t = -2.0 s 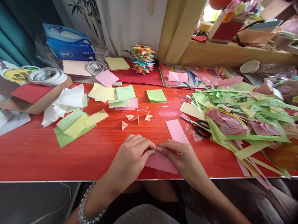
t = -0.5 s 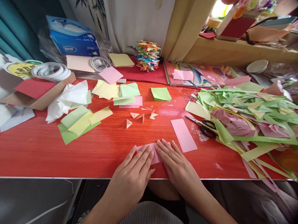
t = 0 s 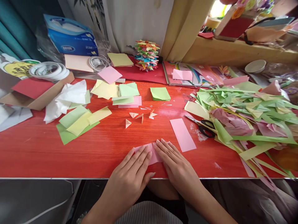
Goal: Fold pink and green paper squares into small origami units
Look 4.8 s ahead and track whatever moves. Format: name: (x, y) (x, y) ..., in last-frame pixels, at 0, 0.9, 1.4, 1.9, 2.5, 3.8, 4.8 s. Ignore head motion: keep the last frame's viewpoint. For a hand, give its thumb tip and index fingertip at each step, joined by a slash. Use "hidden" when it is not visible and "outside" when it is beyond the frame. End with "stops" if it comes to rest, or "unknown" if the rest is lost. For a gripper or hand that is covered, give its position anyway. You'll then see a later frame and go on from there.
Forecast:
pink origami paper square: (144, 154) (154, 119) (160, 99) (159, 105) (171, 98) (159, 104) (156, 112)
flat pink paper square: (161, 152) (172, 142) stops
left hand: (152, 171)/(154, 153) (148, 139)/(158, 135) (155, 93)/(157, 96) (157, 98)/(159, 100) (165, 76)/(163, 78) (157, 109)/(165, 101) (157, 106)/(155, 110)
right hand: (166, 159)/(153, 145) (176, 136)/(164, 124) (164, 97)/(162, 106) unknown

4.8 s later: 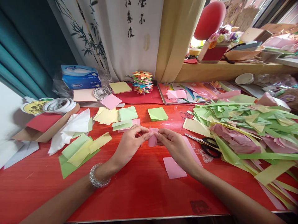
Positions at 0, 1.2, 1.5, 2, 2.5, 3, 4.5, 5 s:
pink origami paper square: (153, 138) (156, 144) (156, 143) (158, 134) (153, 137) (153, 138) (156, 143) (156, 145)
left hand: (153, 132)/(152, 135) (158, 138)/(155, 144) (156, 138)/(155, 144) (155, 140)/(157, 136) (148, 133)/(153, 129) (147, 131)/(150, 129) (155, 135)/(154, 141) (156, 137)/(156, 140)
right hand: (156, 133)/(154, 140) (156, 131)/(156, 137) (156, 130)/(156, 137) (161, 124)/(157, 127) (156, 133)/(152, 125) (158, 129)/(153, 133) (157, 132)/(155, 137) (156, 134)/(155, 138)

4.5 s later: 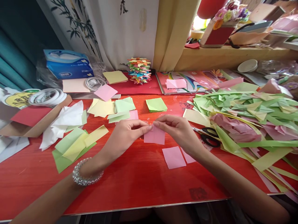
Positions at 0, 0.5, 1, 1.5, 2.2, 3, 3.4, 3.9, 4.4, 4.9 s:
pink origami paper square: (155, 134) (155, 137) (155, 134) (153, 131) (150, 136) (150, 141) (151, 142) (152, 141) (151, 143) (152, 147)
left hand: (154, 126)/(153, 132) (155, 128)/(155, 132) (154, 125)/(152, 130) (151, 123)/(151, 127) (152, 128)/(151, 132) (152, 134)/(150, 138) (151, 132)/(151, 137) (152, 133)/(152, 138) stops
right hand: (156, 123)/(154, 128) (155, 124)/(153, 129) (156, 122)/(154, 127) (159, 123)/(153, 121) (152, 129)/(149, 133) (151, 133)/(151, 138) (151, 136)/(151, 139) (150, 134)/(151, 139) (150, 136)/(153, 142) (149, 140)/(155, 146)

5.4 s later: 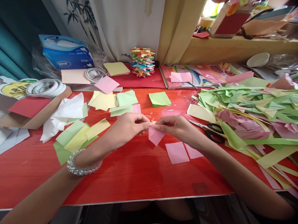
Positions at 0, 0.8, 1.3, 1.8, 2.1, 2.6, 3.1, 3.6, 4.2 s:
pink origami paper square: (156, 134) (161, 122) (160, 123) (160, 124) (160, 126) (159, 128) (159, 128) (157, 133) (155, 130)
left hand: (153, 123)/(150, 130) (156, 117)/(155, 122) (158, 116)/(158, 122) (156, 118)/(156, 124) (156, 118)/(157, 123) (157, 119)/(158, 124) (156, 119)/(156, 127) (156, 119)/(155, 126) (156, 119)/(153, 128)
right hand: (156, 126)/(156, 131) (163, 116)/(157, 110) (163, 116)/(157, 116) (168, 107)/(158, 122) (165, 112)/(164, 122) (158, 121)/(149, 128) (155, 122)/(151, 130) (153, 127)/(163, 138) (154, 126)/(156, 134)

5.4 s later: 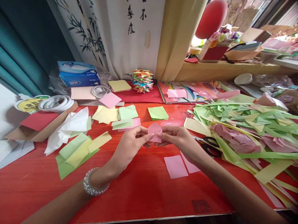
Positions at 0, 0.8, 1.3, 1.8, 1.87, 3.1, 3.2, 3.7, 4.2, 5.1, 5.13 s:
pink origami paper square: (155, 133) (156, 138) (156, 139) (158, 141) (158, 142) (154, 142) (153, 142) (154, 143) (154, 147) (155, 137) (155, 137)
left hand: (153, 135)/(153, 136) (152, 130)/(153, 130) (149, 134)/(156, 134) (154, 134)/(155, 139) (155, 136)/(156, 140) (155, 134)/(154, 138) (154, 134)/(154, 139) (156, 136)/(155, 142) (157, 137)/(156, 142) (154, 136)/(153, 134) (154, 135)/(153, 134)
right hand: (157, 132)/(157, 137) (161, 130)/(158, 130) (160, 130)/(155, 137) (157, 132)/(157, 135) (156, 133)/(158, 134) (155, 139)/(154, 144) (154, 140)/(154, 145) (154, 142)/(155, 147) (153, 146)/(156, 151) (158, 134)/(155, 132) (159, 133)/(155, 132)

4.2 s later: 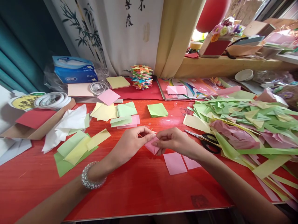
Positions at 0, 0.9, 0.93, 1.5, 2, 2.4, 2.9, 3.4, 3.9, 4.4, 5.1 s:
pink origami paper square: (153, 144) (154, 134) (154, 134) (154, 132) (150, 141) (150, 138) (151, 135) (149, 136) (152, 133) (148, 137) (152, 131)
left hand: (156, 134)/(155, 139) (154, 132)/(152, 131) (153, 132)/(152, 131) (151, 126)/(151, 127) (154, 132)/(155, 132) (152, 131)/(153, 136) (154, 130)/(153, 132) (153, 130)/(154, 133) (155, 133)/(154, 137) (153, 131)/(151, 136) (153, 131)/(152, 136)
right hand: (152, 143)/(155, 148) (157, 130)/(155, 129) (158, 130)/(155, 129) (159, 131)/(153, 130) (149, 146)/(151, 154) (149, 139)/(148, 142) (156, 128)/(153, 134) (154, 133)/(152, 140) (155, 130)/(154, 138) (153, 135)/(152, 142) (156, 130)/(155, 137)

